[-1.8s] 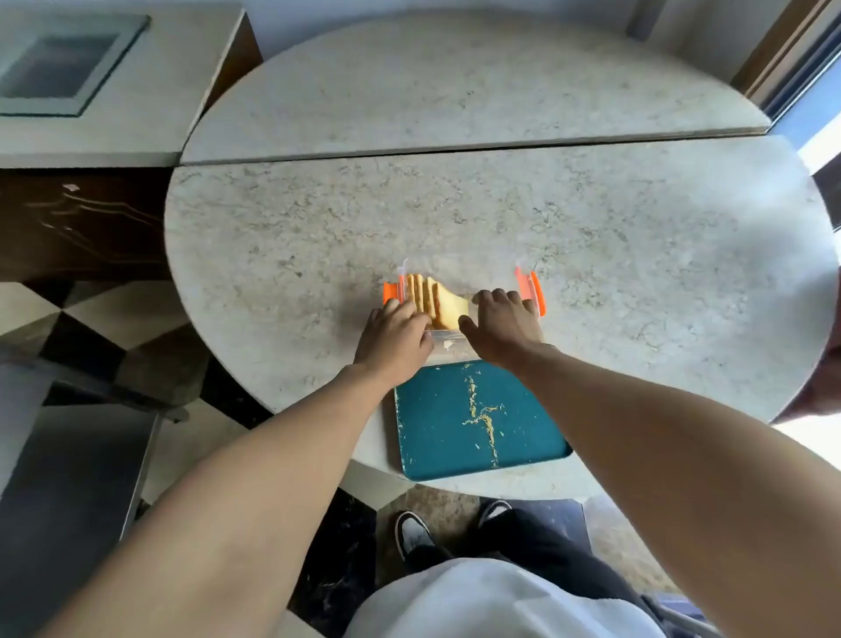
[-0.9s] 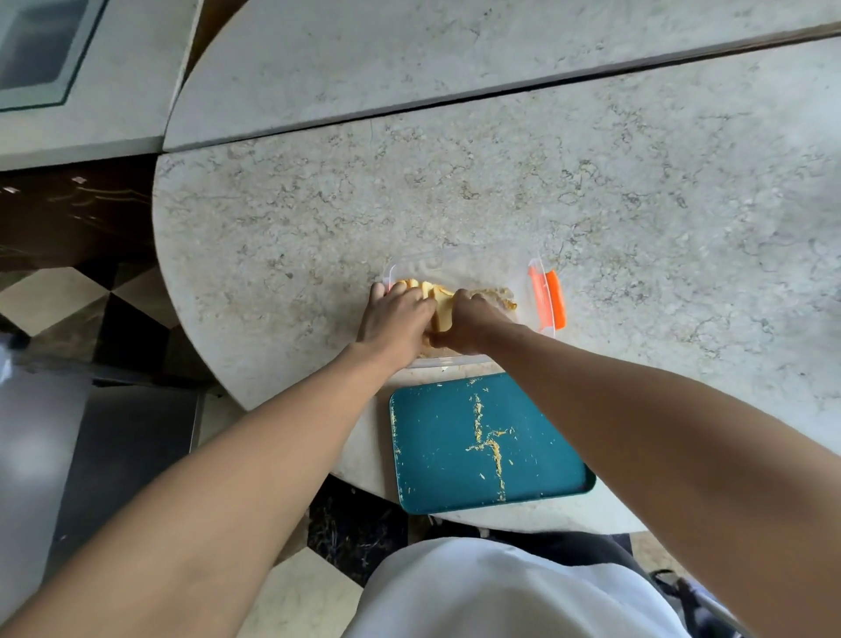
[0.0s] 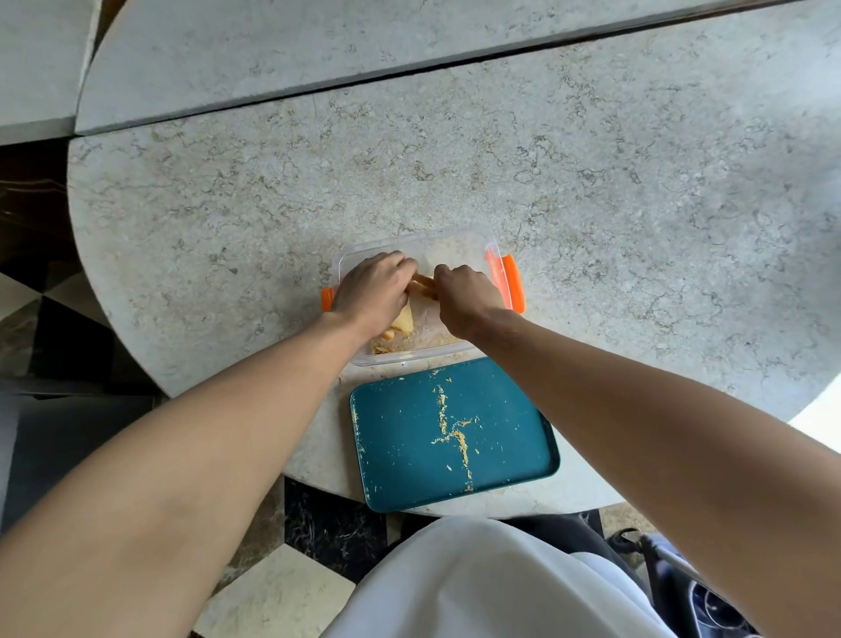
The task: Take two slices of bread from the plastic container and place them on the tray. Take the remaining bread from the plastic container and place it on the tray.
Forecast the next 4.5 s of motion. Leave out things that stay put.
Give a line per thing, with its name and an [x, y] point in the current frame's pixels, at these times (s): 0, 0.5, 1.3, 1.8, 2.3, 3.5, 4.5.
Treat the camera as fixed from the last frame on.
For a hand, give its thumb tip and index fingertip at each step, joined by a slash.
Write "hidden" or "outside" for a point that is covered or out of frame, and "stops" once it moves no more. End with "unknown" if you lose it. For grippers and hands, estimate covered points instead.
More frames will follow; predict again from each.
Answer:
browned bread slice: [417, 285] [405, 291] [417, 448] [396, 410] stops
pale bread slice: [432, 284] [440, 281] [500, 420] [488, 391] stops
pale bread slice: [352, 317] [352, 317] [352, 317] [352, 317] [352, 317] [352, 285] [384, 276]
pale bread slice: [399, 320] [399, 320] [399, 320] [399, 320] [399, 320] [376, 288] [410, 295]
left hand: [398, 289]/[405, 278] [381, 300]/[386, 281] [394, 460]/[383, 447] [375, 420]/[363, 409] [363, 416]/[352, 404] [372, 314]/[369, 294] [377, 300]/[366, 269]
right hand: [453, 291]/[447, 284] [467, 288]/[462, 285] [517, 428]/[515, 426] [502, 396]/[505, 383] [517, 403]/[527, 379] [370, 304]/[394, 288] [424, 294]/[427, 281]

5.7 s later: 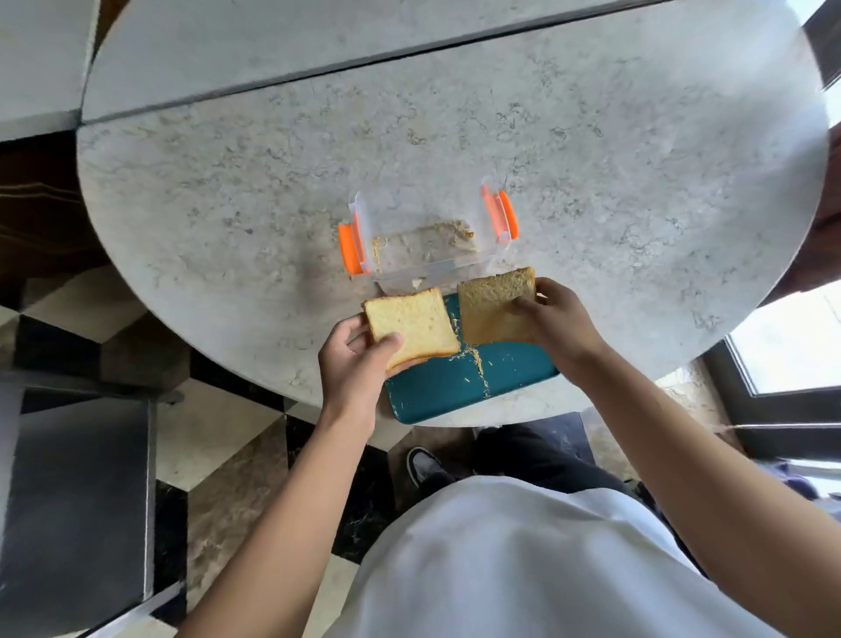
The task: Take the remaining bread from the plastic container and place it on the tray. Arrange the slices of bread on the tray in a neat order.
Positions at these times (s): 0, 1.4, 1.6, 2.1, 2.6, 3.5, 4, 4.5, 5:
pale bread slice: [411, 328] [429, 379] stops
pale bread slice: [498, 306] [515, 332] stops
left hand: [399, 343]/[380, 320] [400, 357]/[379, 345] [395, 345]/[377, 328] [394, 341]/[380, 316] [387, 345]/[368, 323] [384, 357]/[370, 331] [397, 388]/[384, 358] [403, 384]/[393, 370] [403, 379]/[394, 357]
right hand: [513, 308]/[511, 300] [478, 333]/[469, 314] [442, 339]/[438, 319] [430, 333]/[427, 319] [428, 330]/[431, 311] [426, 330]/[428, 331] [444, 361]/[442, 340] [446, 363]/[451, 362] [444, 366]/[450, 368]

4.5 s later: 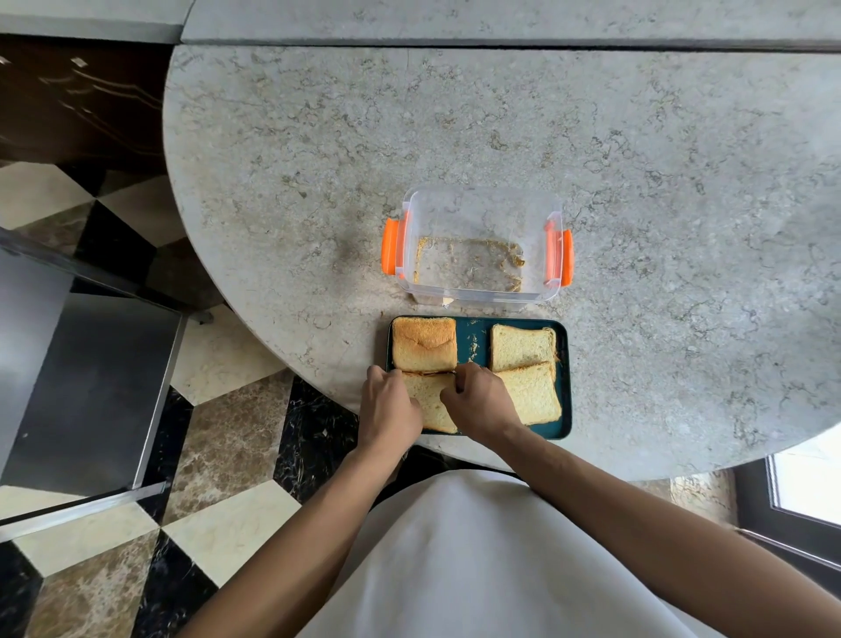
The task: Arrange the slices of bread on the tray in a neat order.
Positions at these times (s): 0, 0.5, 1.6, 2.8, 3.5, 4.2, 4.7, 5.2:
left hand: [403, 398]/[399, 379] [405, 394]/[404, 367] [484, 363]/[494, 349] [495, 395]/[495, 372] [489, 405]/[492, 388] [491, 392]/[497, 365] [414, 388]/[403, 357] [408, 379]/[383, 363]
right hand: [452, 393]/[458, 392] [450, 394]/[454, 399] [552, 375]/[559, 360] [563, 393]/[568, 384] [562, 405]/[569, 385] [545, 399]/[553, 366] [560, 390]/[573, 365] [557, 386]/[572, 366]

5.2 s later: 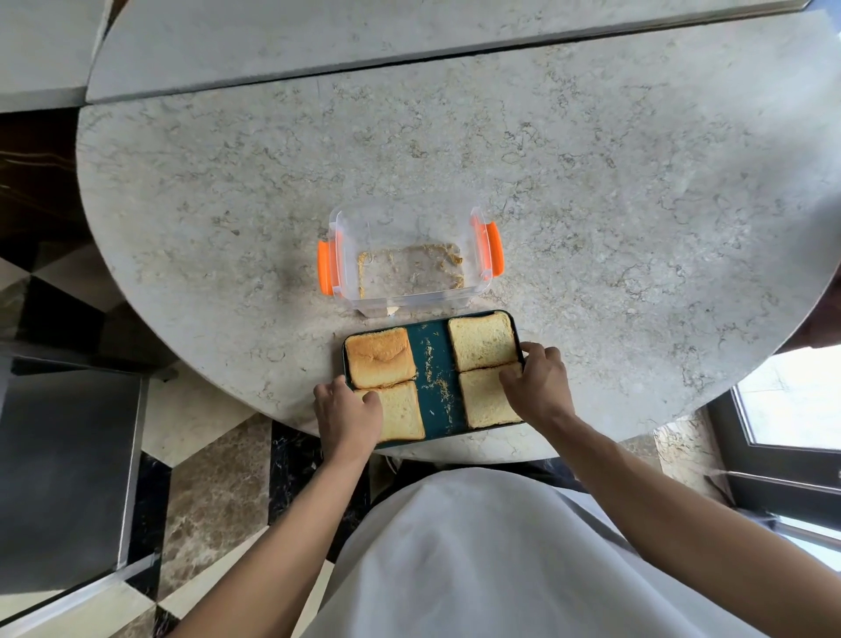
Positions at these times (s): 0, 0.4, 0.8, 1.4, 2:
left hand: [369, 393]/[343, 382] [365, 393]/[337, 377] [411, 391]/[386, 346] [420, 377]/[397, 331] [420, 393]/[391, 345]
right hand: [512, 372]/[524, 350] [509, 378]/[520, 356] [471, 379]/[478, 334] [450, 375]/[461, 329] [458, 377]/[470, 326]

